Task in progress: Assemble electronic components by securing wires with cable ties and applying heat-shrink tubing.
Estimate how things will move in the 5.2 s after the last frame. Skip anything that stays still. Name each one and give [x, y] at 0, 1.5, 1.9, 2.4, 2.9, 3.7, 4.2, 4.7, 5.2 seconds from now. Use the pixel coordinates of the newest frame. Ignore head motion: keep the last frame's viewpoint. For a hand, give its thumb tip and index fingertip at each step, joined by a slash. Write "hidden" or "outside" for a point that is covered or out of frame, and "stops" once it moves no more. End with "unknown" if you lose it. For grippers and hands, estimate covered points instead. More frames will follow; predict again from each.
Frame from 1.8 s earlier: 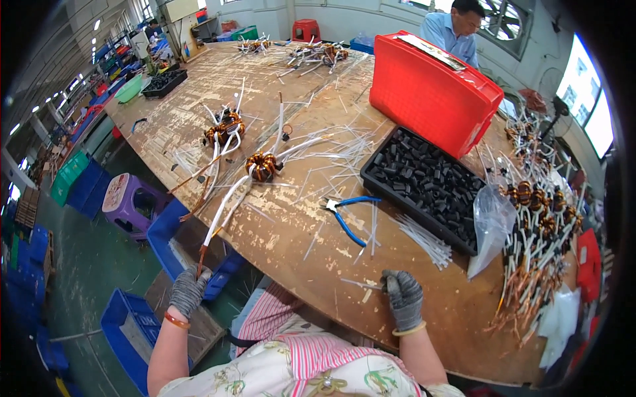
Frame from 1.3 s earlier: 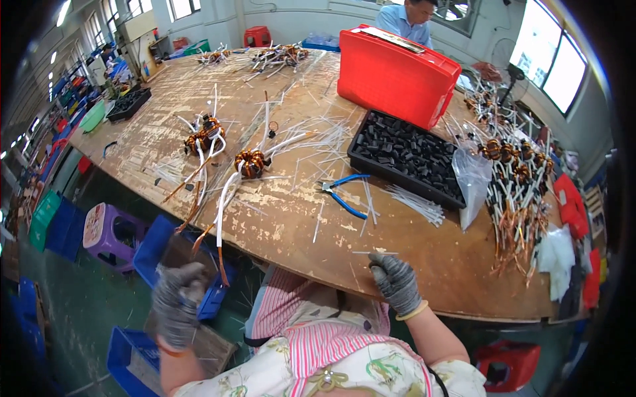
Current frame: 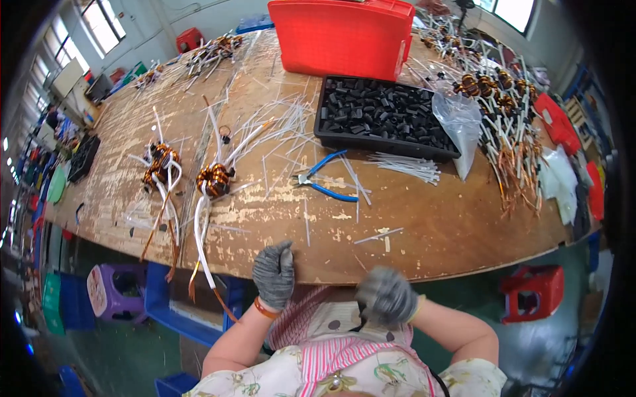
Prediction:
left hand: [287, 251]/[288, 245] [281, 250]/[282, 247] [283, 251]/[284, 247] [285, 249]/[286, 245] [285, 250]/[285, 245] [224, 289]/[200, 268] [202, 283]/[185, 268] [185, 297]/[189, 305] [117, 326]/[108, 323]
right hand: [366, 314]/[356, 295] [319, 307]/[315, 304] [319, 305]/[314, 302] [318, 300]/[312, 297] [319, 299]/[313, 297] [362, 284]/[355, 282] [376, 303]/[371, 294] [354, 280]/[346, 273] [338, 245]/[328, 242]

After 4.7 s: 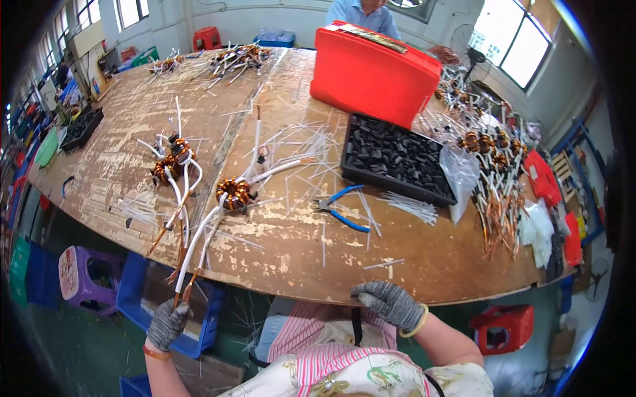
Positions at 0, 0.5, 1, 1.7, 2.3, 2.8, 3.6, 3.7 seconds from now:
copper toroidal coil with white leads: [234, 194] [237, 192] [232, 198] [203, 168] [195, 198] [244, 269] [267, 250] [265, 250]
left hand: [187, 304]/[188, 313] [113, 327]/[102, 323] [221, 180]/[216, 169] [202, 174]/[193, 148] [189, 203]/[188, 177] [242, 281]/[230, 255] [340, 255]/[338, 245] [337, 249]/[332, 243]
right hand: [363, 300]/[355, 294] [353, 268]/[343, 265] [347, 279]/[338, 275] [352, 264]/[344, 256] [264, 289]/[254, 274] [357, 290]/[353, 285] [380, 267]/[380, 271] [398, 257]/[394, 260]

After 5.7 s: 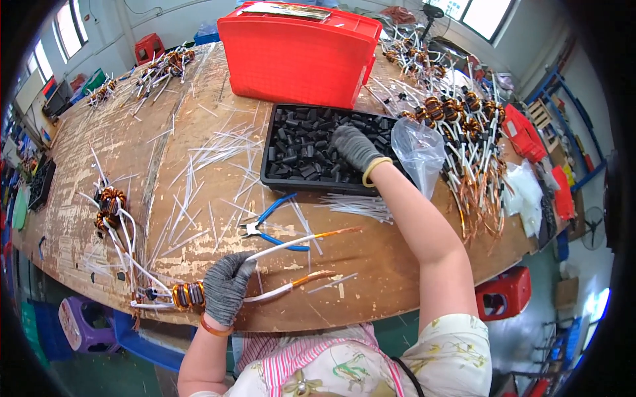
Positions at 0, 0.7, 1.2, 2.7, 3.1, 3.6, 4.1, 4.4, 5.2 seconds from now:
copper toroidal coil with white leads: [189, 295] [187, 296] [190, 298] [201, 299] stops
black heat-shrink sleeve: hidden hidden hidden hidden hidden [376, 236] [373, 237] [369, 238] [357, 235]
left hand: [253, 266]/[250, 261] [245, 264]/[246, 259] [246, 263]/[245, 257] [348, 248]/[354, 239] [347, 249]/[353, 241] unknown
right hand: [338, 144]/[336, 140] [380, 159]/[371, 162] [340, 241]/[324, 234] [364, 250]/[369, 225] [392, 227]/[384, 228] [386, 225]/[376, 228] [380, 227]/[374, 226] [376, 230]/[372, 228] [364, 235]/[363, 228]

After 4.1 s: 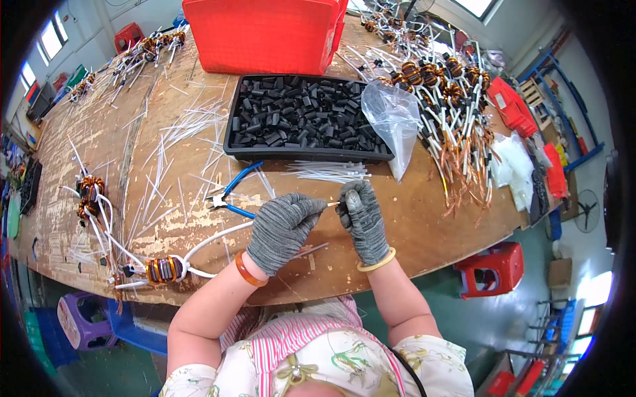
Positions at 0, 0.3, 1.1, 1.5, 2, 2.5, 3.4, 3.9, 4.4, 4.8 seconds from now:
black heat-shrink sleeve: [342, 202] [338, 205] [324, 201] [313, 203] [283, 202] [274, 196] [263, 202] [262, 205] [227, 226] [227, 227]
left hand: [315, 216]/[321, 207] [315, 217]/[321, 207] [311, 208]/[310, 196] [293, 214]/[290, 200] [248, 223]/[250, 209] [222, 231]/[219, 224] [219, 231]/[219, 223] [219, 232]/[218, 227] [225, 237]/[224, 225] [232, 236]/[232, 223]
right hand: [349, 191]/[344, 191] [345, 195]/[341, 193] [332, 201]/[331, 193] [314, 207]/[317, 197] [289, 199]/[284, 196] [274, 199]/[272, 193] [264, 207]/[263, 197] [267, 210]/[263, 187] [232, 230]/[230, 217] [260, 207]/[249, 214]

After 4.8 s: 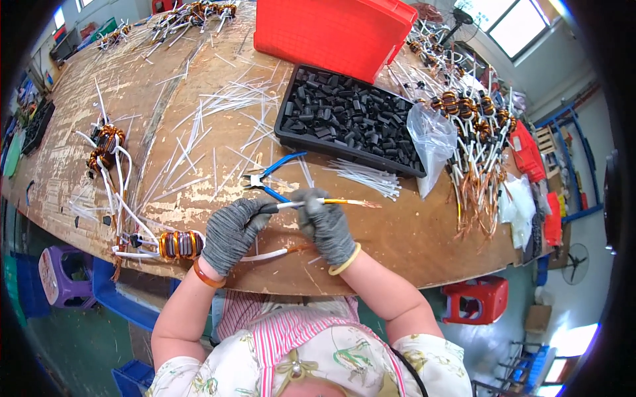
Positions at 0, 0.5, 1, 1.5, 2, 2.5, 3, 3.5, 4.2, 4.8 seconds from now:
black heat-shrink sleeve: [269, 208] [259, 201] [253, 206] stops
left hand: [270, 218]/[272, 205] [258, 210]/[260, 193] [236, 218]/[237, 199] [256, 262]/[252, 252] [258, 255]/[257, 243] [264, 260]/[263, 240] [308, 250]/[311, 240] [309, 248]/[315, 237] stops
right hand: [310, 195]/[292, 200] [396, 203]/[382, 210] [258, 202]/[258, 208] [299, 256]/[285, 268] [302, 235]/[286, 238] [333, 234]/[318, 240] [339, 232]/[325, 243] [370, 224]/[355, 226] [368, 227]/[363, 214] [335, 239]/[329, 227]

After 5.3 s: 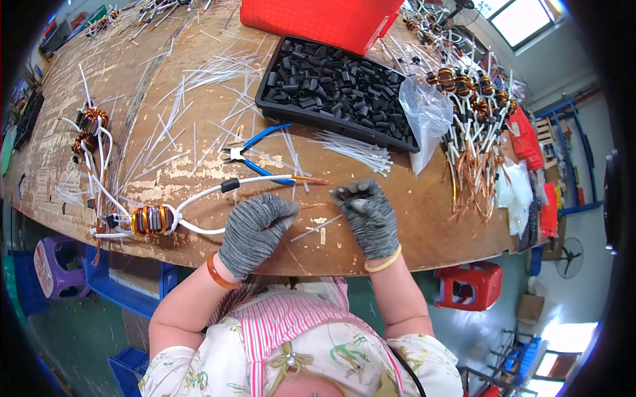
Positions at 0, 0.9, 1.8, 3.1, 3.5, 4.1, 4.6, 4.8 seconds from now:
black heat-shrink sleeve: [338, 196] [327, 198] [330, 204] [308, 206] [297, 210] [265, 217] [233, 230] [231, 227]
right hand: [362, 202]/[362, 190] [341, 196]/[334, 189] [343, 201]/[328, 194] [314, 208]/[310, 195] [303, 215]/[299, 202] [269, 223]/[265, 218] [238, 237]/[235, 231] [242, 232]/[234, 228]

